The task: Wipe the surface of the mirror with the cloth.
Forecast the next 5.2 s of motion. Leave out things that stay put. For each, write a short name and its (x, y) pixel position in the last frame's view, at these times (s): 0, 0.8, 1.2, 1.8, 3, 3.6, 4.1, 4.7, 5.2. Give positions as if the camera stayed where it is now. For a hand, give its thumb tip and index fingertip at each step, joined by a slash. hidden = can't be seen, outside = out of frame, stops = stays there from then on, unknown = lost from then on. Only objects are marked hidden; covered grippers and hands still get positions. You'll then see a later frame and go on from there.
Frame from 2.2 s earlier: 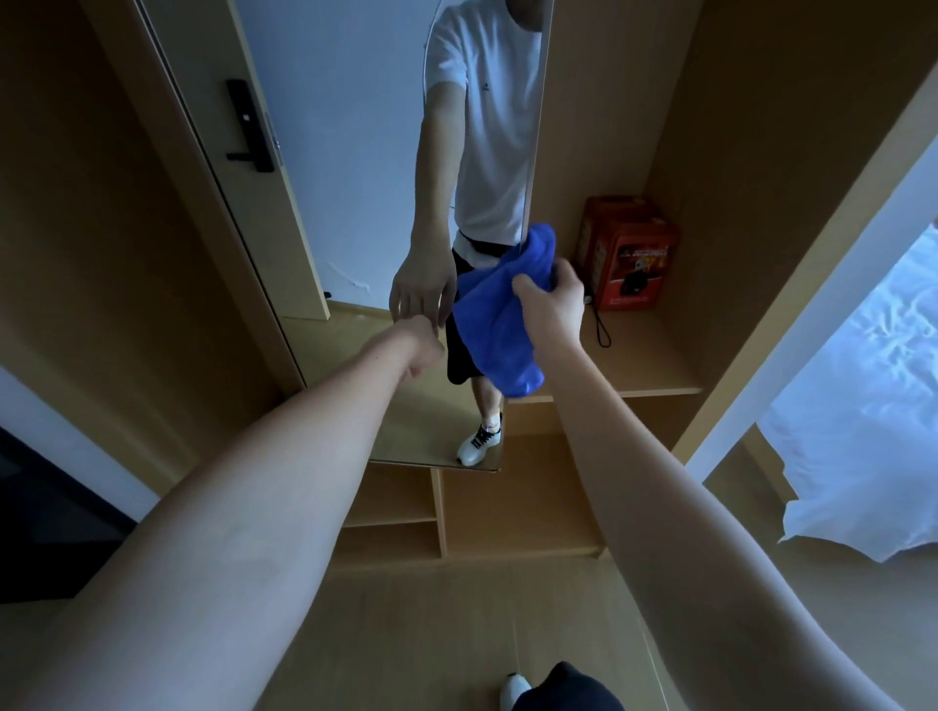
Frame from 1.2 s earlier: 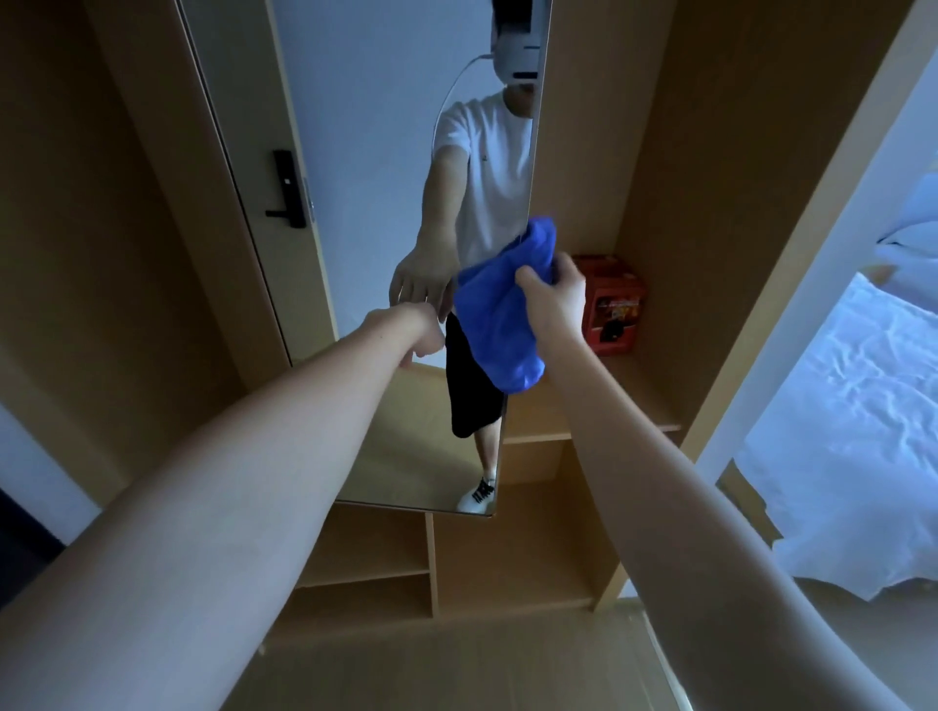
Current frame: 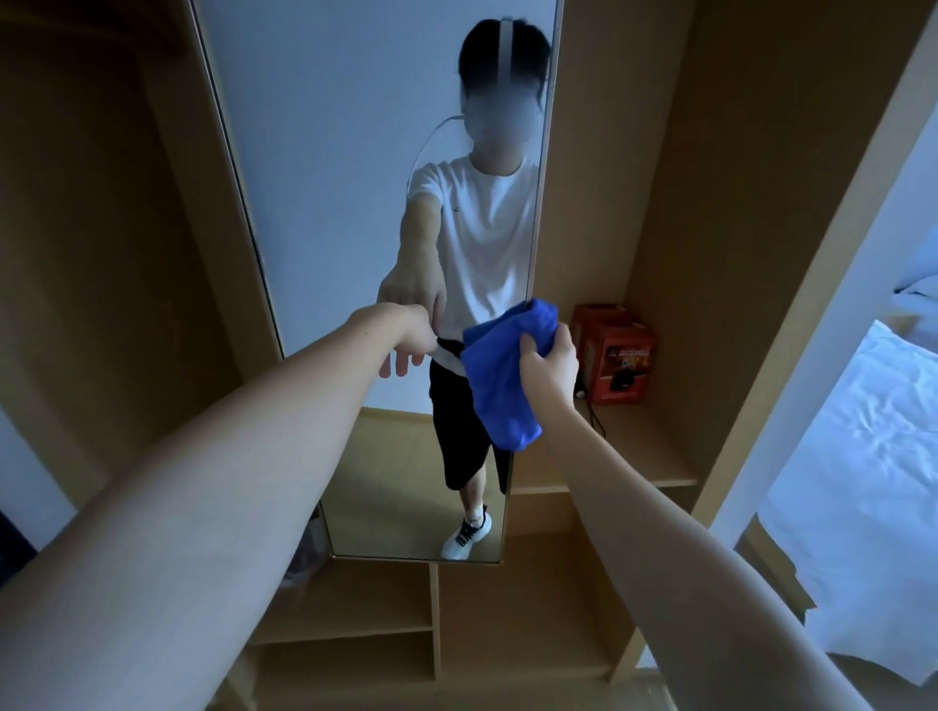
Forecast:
blue cleaning cloth: (504, 371) (513, 249) (519, 218) (519, 194) (508, 320) (506, 293) (524, 203) (534, 185) (534, 172)
left hand: (429, 349)/(413, 365) (433, 303)/(419, 315) (432, 270)/(418, 285) (430, 214)/(421, 233) (446, 214)/(437, 236) (441, 222)/(433, 248) (455, 192)/(449, 216) (453, 150)/(456, 167) (461, 124)/(466, 144)
right hand: (529, 341)/(531, 334) (545, 207)/(548, 208) (557, 166)/(555, 167) (555, 145)/(555, 150) (537, 282)/(537, 287) (540, 253)/(543, 262) (561, 143)/(554, 143) (567, 127)/(562, 127) (566, 114)/(561, 114)

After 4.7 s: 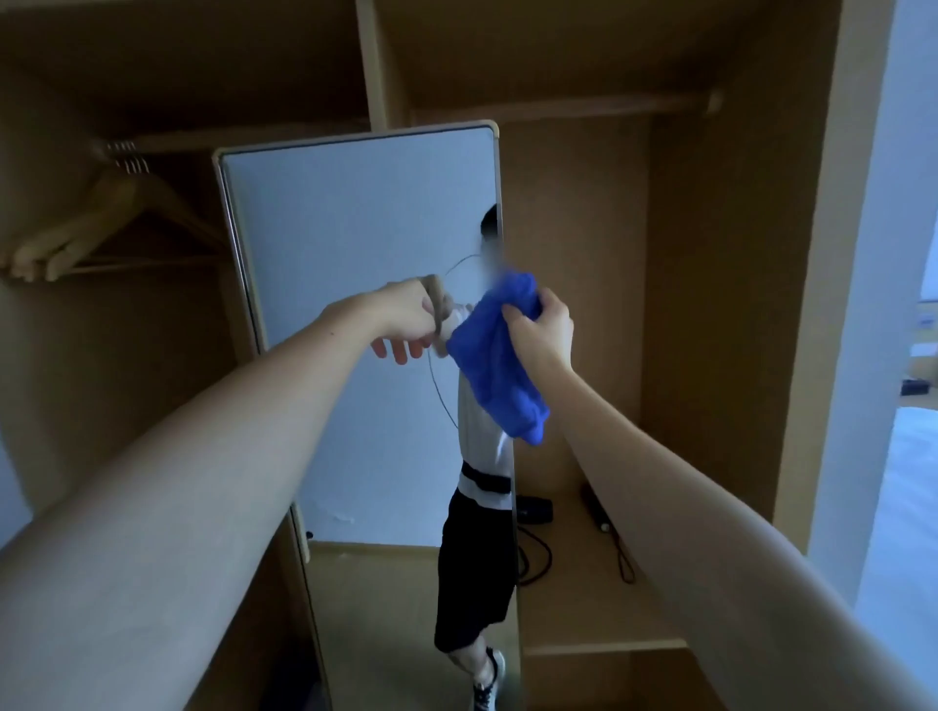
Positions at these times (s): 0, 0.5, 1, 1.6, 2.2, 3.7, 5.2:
blue cleaning cloth: (495, 355) (494, 345) (489, 345) (486, 291) (488, 286) (488, 308) (483, 305)
left hand: (425, 335)/(429, 347) (430, 316)/(437, 328) (429, 282)/(418, 303) (418, 256)/(405, 277) (422, 249)/(410, 273) (396, 235)/(393, 258) (382, 198)/(381, 212)
right hand: (516, 311)/(513, 310) (514, 301)/(511, 301) (513, 300)/(511, 299) (511, 241)/(508, 244) (513, 238)/(508, 240) (511, 262)/(511, 267) (508, 260)/(508, 269)

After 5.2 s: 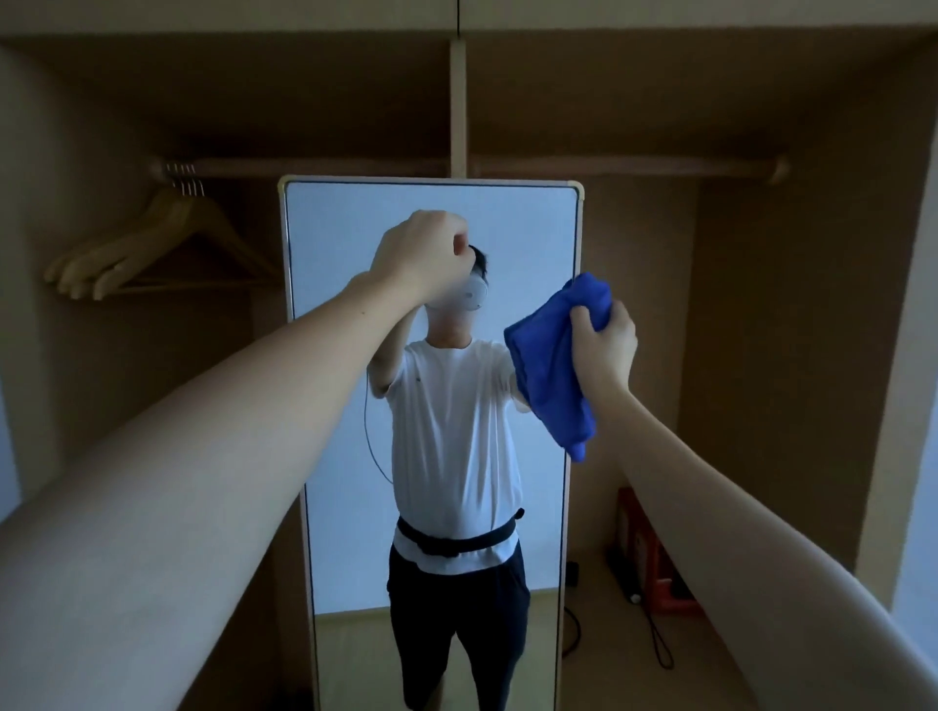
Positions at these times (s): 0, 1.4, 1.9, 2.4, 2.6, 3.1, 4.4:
blue cleaning cloth: (553, 361) (555, 243) (559, 245) (554, 232) (554, 264) (566, 233) (587, 218)
left hand: (461, 244)/(458, 258) (467, 223)/(467, 227) (476, 212)/(475, 211) (474, 191)/(473, 189) (465, 201)/(463, 198) (426, 171)/(418, 184) (425, 170)/(416, 185)
right hand: (586, 317)/(582, 324) (581, 185)/(581, 187) (583, 190)/(582, 186) (567, 172)/(568, 171) (588, 194)/(592, 200) (544, 174)/(544, 171) (497, 161)/(502, 176)

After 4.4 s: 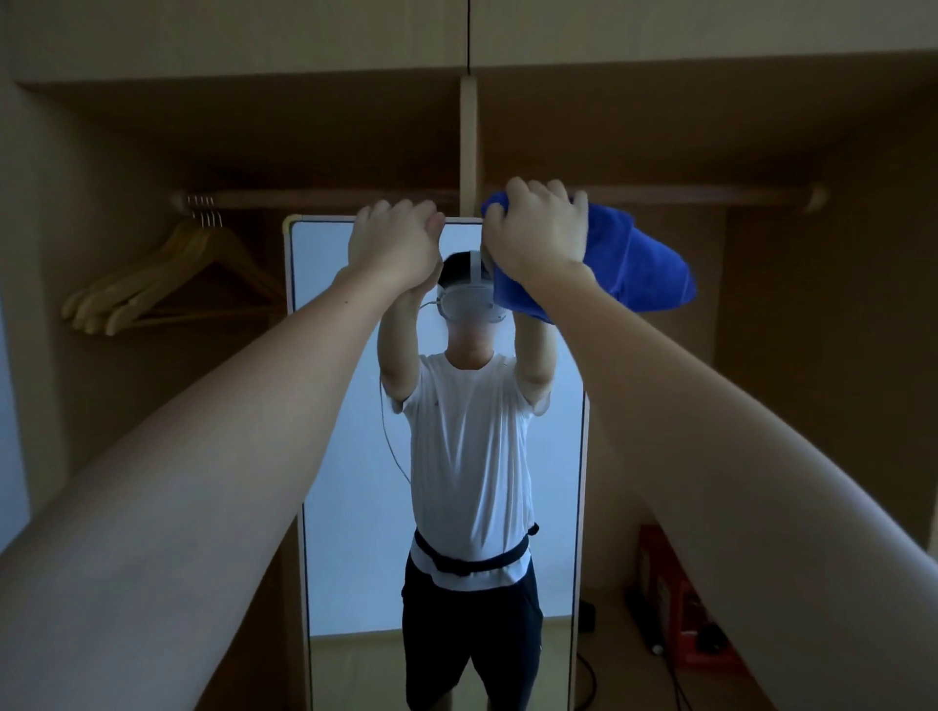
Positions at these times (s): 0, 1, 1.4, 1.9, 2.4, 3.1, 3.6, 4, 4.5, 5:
blue cleaning cloth: (601, 258) (606, 261) (583, 256) (578, 255) (531, 228) (533, 251) (489, 252) (452, 240) (460, 241) (440, 243)
left hand: (432, 209)/(423, 222) (429, 214)/(423, 219) (430, 208)/(428, 227) (433, 207)/(429, 227) (324, 188)/(330, 206) (315, 202)/(318, 204) (314, 203)/(326, 209) (296, 204)/(325, 210) (280, 228)/(310, 219) (282, 269)/(290, 287)
right hand: (505, 200)/(512, 214) (519, 199)/(524, 219) (483, 196)/(489, 214) (488, 195)/(493, 201) (457, 154)/(456, 164) (457, 202)/(464, 207) (407, 189)/(415, 205) (369, 181)/(379, 202) (374, 182)/(383, 203) (333, 187)/(345, 203)

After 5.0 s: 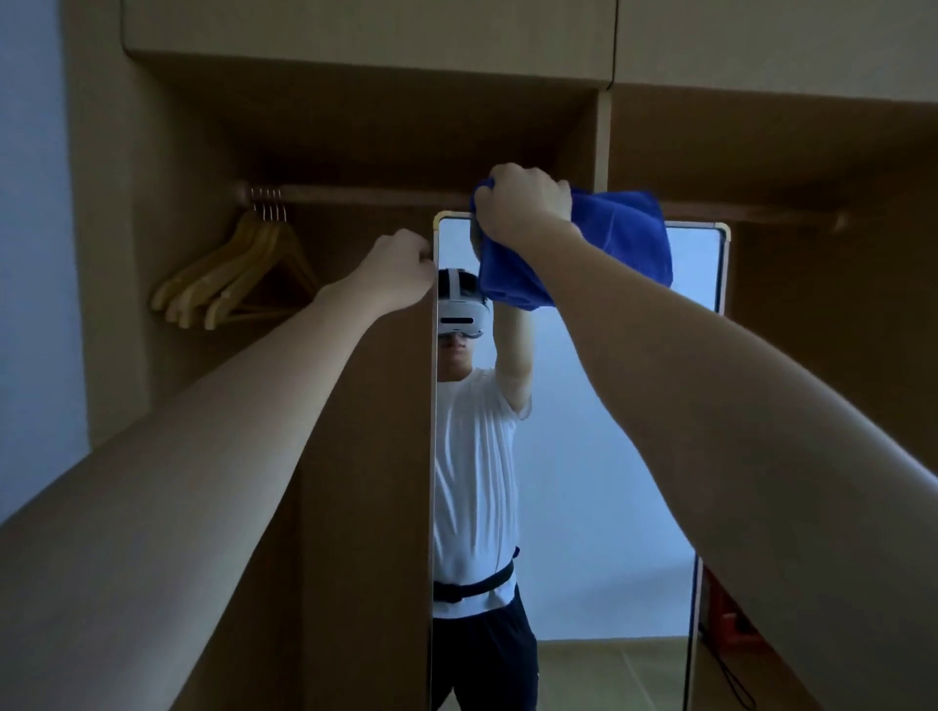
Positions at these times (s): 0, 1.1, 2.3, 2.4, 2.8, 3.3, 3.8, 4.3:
blue cleaning cloth: (589, 242) (515, 246) (573, 245) (567, 241) (581, 242) (603, 244) (593, 246) (606, 250)
left hand: (425, 263)/(429, 281) (377, 317)/(389, 319) (383, 308)/(396, 312) (381, 305)/(396, 311) (396, 295)/(407, 292) (402, 304)/(412, 307) (413, 306)/(421, 315) (419, 308)/(427, 317)
right hand: (487, 183)/(487, 200) (406, 208)/(407, 216) (497, 187)/(498, 208) (482, 187)/(483, 204) (499, 193)/(497, 206) (524, 188)/(523, 201) (510, 188)/(509, 194) (520, 199)/(521, 194)

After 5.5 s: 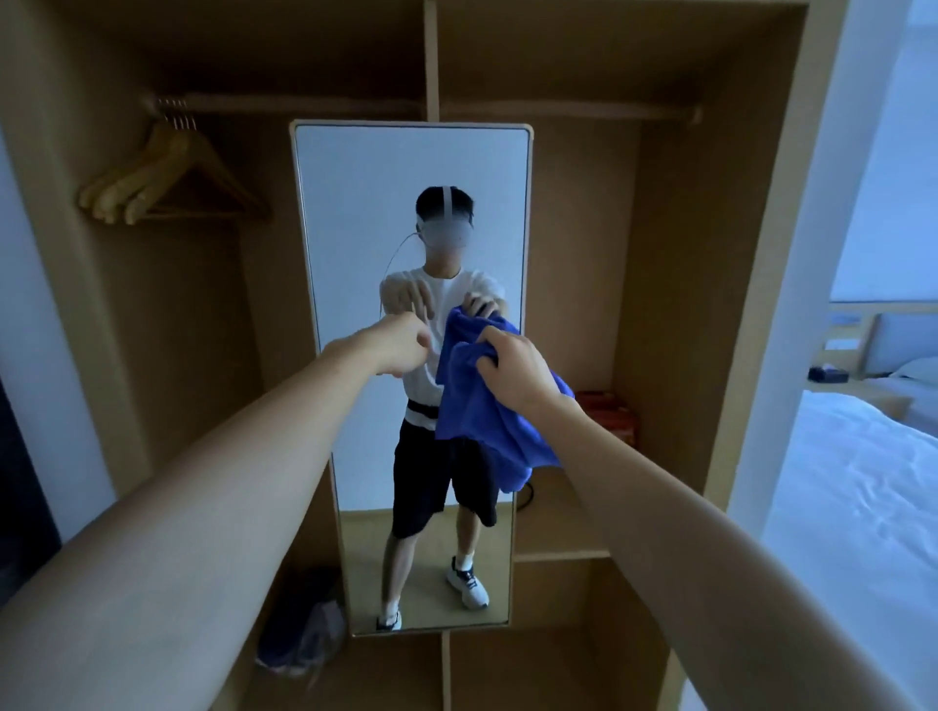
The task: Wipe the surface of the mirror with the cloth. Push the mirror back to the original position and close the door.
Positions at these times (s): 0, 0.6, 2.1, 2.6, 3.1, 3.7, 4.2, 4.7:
blue cleaning cloth: (484, 403) (616, 464) (620, 494) (622, 504) stops
left hand: (417, 348)/(423, 365) (545, 419)/(553, 435) (561, 488)/(565, 496) (512, 485)/(514, 492) (485, 445)/(487, 452) (468, 459)/(475, 473) (432, 468)/(434, 476) (390, 466)/(392, 469)
right hand: (492, 358)/(486, 359) (626, 422)/(608, 414) (590, 513)/(571, 506) (528, 455)/(518, 443) (519, 430)/(518, 438) (512, 452)/(510, 456) (458, 475)/(454, 468) (428, 482)/(430, 485)

